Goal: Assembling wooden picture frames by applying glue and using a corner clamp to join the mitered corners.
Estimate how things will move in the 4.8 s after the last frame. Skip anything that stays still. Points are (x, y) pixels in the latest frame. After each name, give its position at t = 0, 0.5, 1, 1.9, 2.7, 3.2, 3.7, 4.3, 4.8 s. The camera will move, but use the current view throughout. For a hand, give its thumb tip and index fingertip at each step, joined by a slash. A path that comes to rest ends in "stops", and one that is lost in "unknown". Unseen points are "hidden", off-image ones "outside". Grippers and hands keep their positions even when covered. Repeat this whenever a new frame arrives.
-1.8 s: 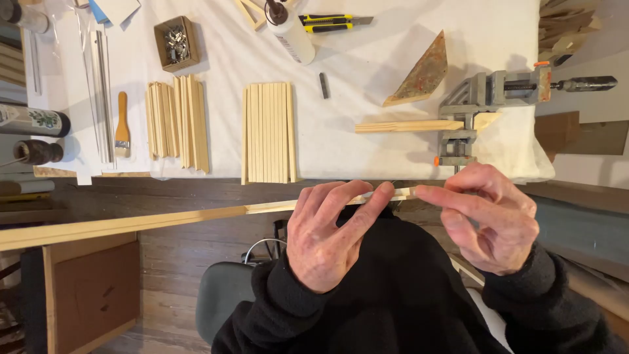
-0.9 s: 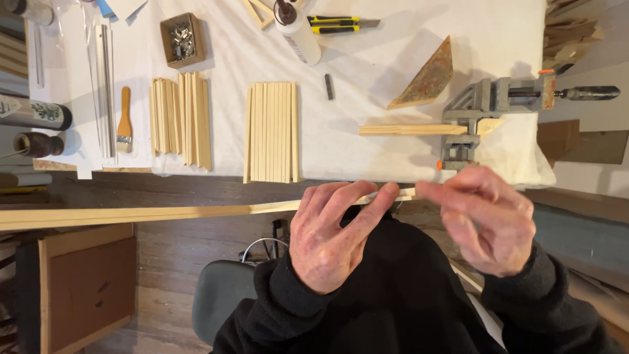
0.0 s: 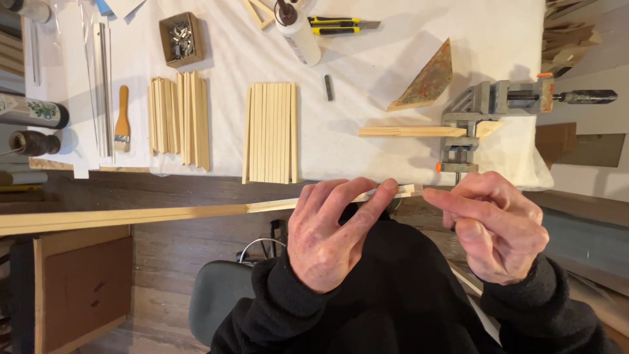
L-shaped wooden frame half: (247, 208) (245, 207) (246, 206) (262, 191) (483, 47) (379, 46) stops
L-shaped wooden frame half: (245, 157) (245, 157) (245, 157) (245, 157) (245, 157) (252, 146) (257, 139) (124, 221) (99, 231)
white glue bottle with brown nozzle: (300, 36) (300, 36) (300, 36) (300, 36) (300, 36) (300, 36) (300, 36) (289, 47) (276, 53)
left hand: (364, 219)/(393, 181) (362, 218)/(392, 178) (363, 219)/(392, 180) (382, 223)/(407, 195) (366, 204)/(376, 188) (264, 172)/(254, 160) (263, 145)/(260, 140) (170, 203)/(167, 185) (183, 185)/(184, 186)
right hand: (458, 207)/(438, 189) (440, 207)/(425, 188) (456, 210)/(438, 188) (483, 144)/(460, 120) (483, 109)/(516, 67) (510, 83)/(539, 53) (526, 82)/(526, 78) (342, 55)/(298, 60) (355, 31)/(333, 16)

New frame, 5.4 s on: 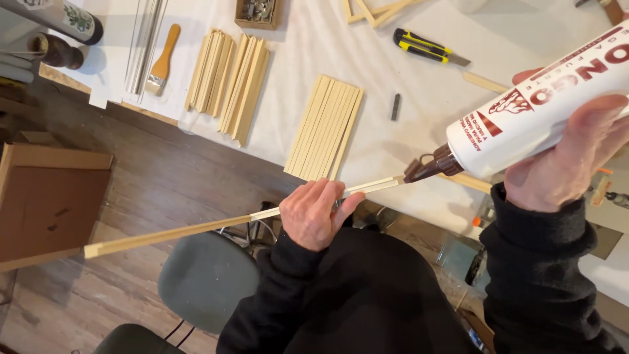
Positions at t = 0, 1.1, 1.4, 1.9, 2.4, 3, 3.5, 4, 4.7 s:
L-shaped wooden frame half: (251, 217) (269, 249) (269, 251) (269, 253) (267, 253) (323, 219) (333, 216) (335, 215) (323, 216)
white glue bottle with brown nozzle: (536, 108) (567, 146) (565, 146) (565, 150) (569, 133) (450, 100) (429, 98) (427, 102) (463, 58)
left hand: (362, 194)/(337, 196) (388, 213)/(357, 217) (390, 214)/(359, 217) (389, 215)/(360, 219) (389, 215)/(359, 220) (448, 205)/(419, 205) (448, 207)/(432, 205) (446, 207)/(432, 203) (445, 208)/(420, 206)
right hand: (597, 124)/(581, 78) (609, 140)/(599, 111) (609, 137)/(591, 118) (598, 141)/(600, 109) (608, 132)/(614, 99) (537, 89)/(485, 61) (500, 77)/(476, 49) (492, 75)/(481, 43) (540, 17)/(496, 2)

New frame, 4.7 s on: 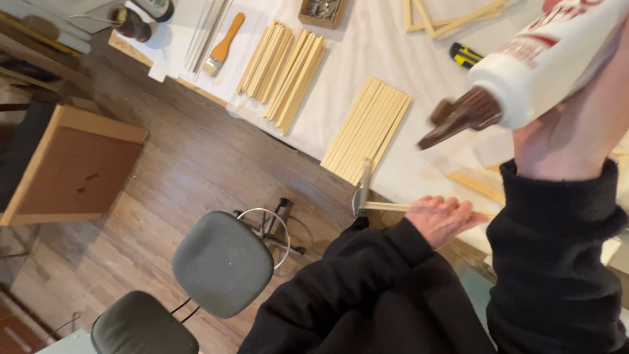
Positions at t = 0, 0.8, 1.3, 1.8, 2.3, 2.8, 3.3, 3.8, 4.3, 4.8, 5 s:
L-shaped wooden frame half: (364, 205) (236, 209) (242, 177) (328, 174) (346, 197) (350, 208) stops
white glue bottle with brown nozzle: (545, 64) (439, 23) (406, 35) stops
left hand: (480, 219)/(454, 215) (331, 174)/(310, 184) (346, 164)/(324, 164) (447, 201)/(418, 190) (475, 225)/(440, 214) (480, 235)/(447, 222) stops
right hand: outside/(587, 16) (399, 48)/(391, 27) (415, 135)/(403, 120) (516, 228)/(512, 206) (553, 256)/(551, 232) (573, 262)/(565, 240) (559, 260)/(548, 237) (559, 259)/(557, 237) (564, 259)/(555, 234) (560, 260)/(551, 235) (554, 257)/(550, 232)

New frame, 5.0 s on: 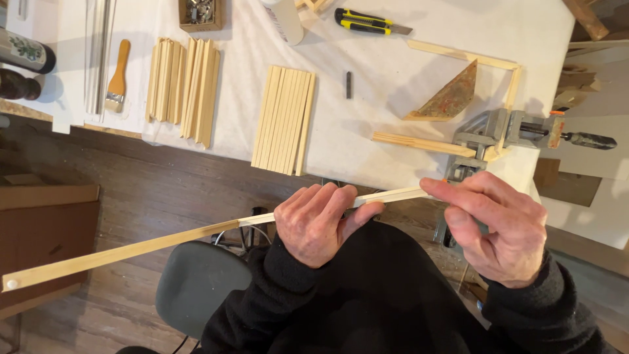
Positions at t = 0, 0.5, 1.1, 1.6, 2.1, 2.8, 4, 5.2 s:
L-shaped wooden frame half: (239, 222) (239, 223) (238, 223) (285, 196) (334, 245) (308, 211) (288, 215) (284, 215)
left hand: (380, 205)/(346, 203) (380, 205)/(346, 202) (379, 204)/(346, 201) (279, 188)/(310, 205) (209, 156)/(270, 206) (386, 216)/(422, 180) (371, 211)/(408, 181) (367, 211)/(406, 181)
right hand: (453, 202)/(438, 180) (453, 202)/(438, 180) (465, 205)/(453, 182) (468, 165)/(482, 124) (411, 173)/(418, 127) (402, 200)/(445, 137) (476, 196)/(464, 184) (475, 202)/(466, 185)

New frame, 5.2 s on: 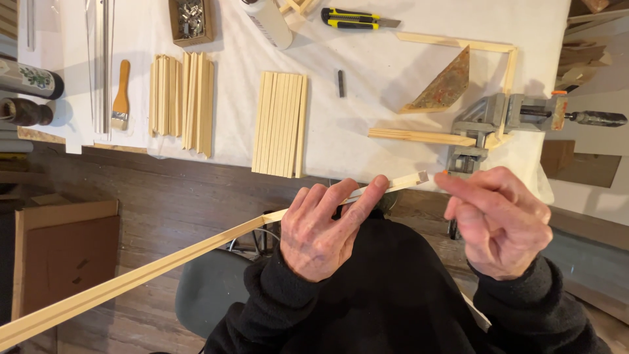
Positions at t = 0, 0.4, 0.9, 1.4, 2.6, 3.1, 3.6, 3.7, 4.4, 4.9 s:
L-shaped wooden frame half: (263, 219) (263, 220) (263, 220) (266, 218) (262, 218) (279, 221) (288, 239) (289, 242) (377, 183) (359, 123)
left hand: (351, 209)/(381, 176) (349, 210)/(382, 175) (350, 211)/(381, 177) (353, 210)/(383, 176) (334, 209)/(365, 174) (347, 207)/(378, 176) (355, 225)/(387, 196) (358, 227)/(392, 199) (382, 205)/(397, 175) (373, 49)/(375, 35)
right hand: (459, 192)/(447, 175) (452, 195)/(438, 179) (456, 199)/(440, 177) (456, 199)/(440, 177) (407, 217)/(394, 208) (428, 189)/(421, 176) (438, 189)/(422, 172) (436, 191)/(418, 175) (433, 249)/(434, 254) (493, 259)/(480, 269)

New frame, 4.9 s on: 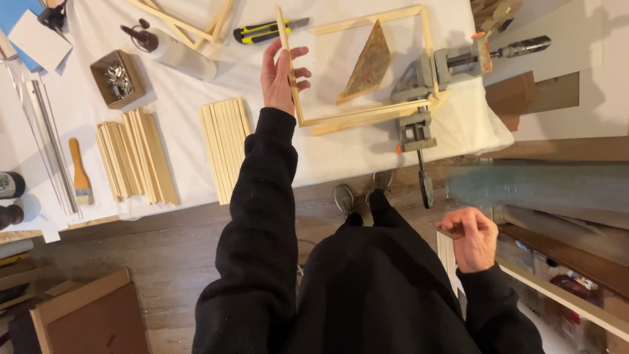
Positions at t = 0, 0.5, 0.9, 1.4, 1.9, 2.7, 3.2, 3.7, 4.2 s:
L-shaped wooden frame half: (423, 10) (423, 10) (423, 10) (423, 10) (423, 10) (423, 10) (423, 10) outside outside
L-shaped wooden frame half: (302, 122) (314, 127) (312, 128) (314, 111) stops
paint-stained trapezoid wooden block: (368, 65) (368, 65) (368, 65) (368, 65) (368, 65) (368, 65) (367, 63) (401, 51) (419, 56)
left hand: (285, 51)/(284, 38) (302, 67)/(301, 62) (309, 77)/(299, 72) (316, 94)/(309, 68) (258, 188)/(287, 123) (317, 129)/(321, 104) (349, 72)/(343, 53) (386, 66)/(384, 42) (405, 67)/(406, 42)
right hand: (465, 211)/(457, 224) (475, 192)/(468, 201) (475, 187)/(461, 200) (512, 188)/(466, 178) (322, 278)/(313, 197) (465, 164)/(452, 182) (442, 33)/(441, 19) (429, 33)/(431, 8) (426, 32)/(426, 9)

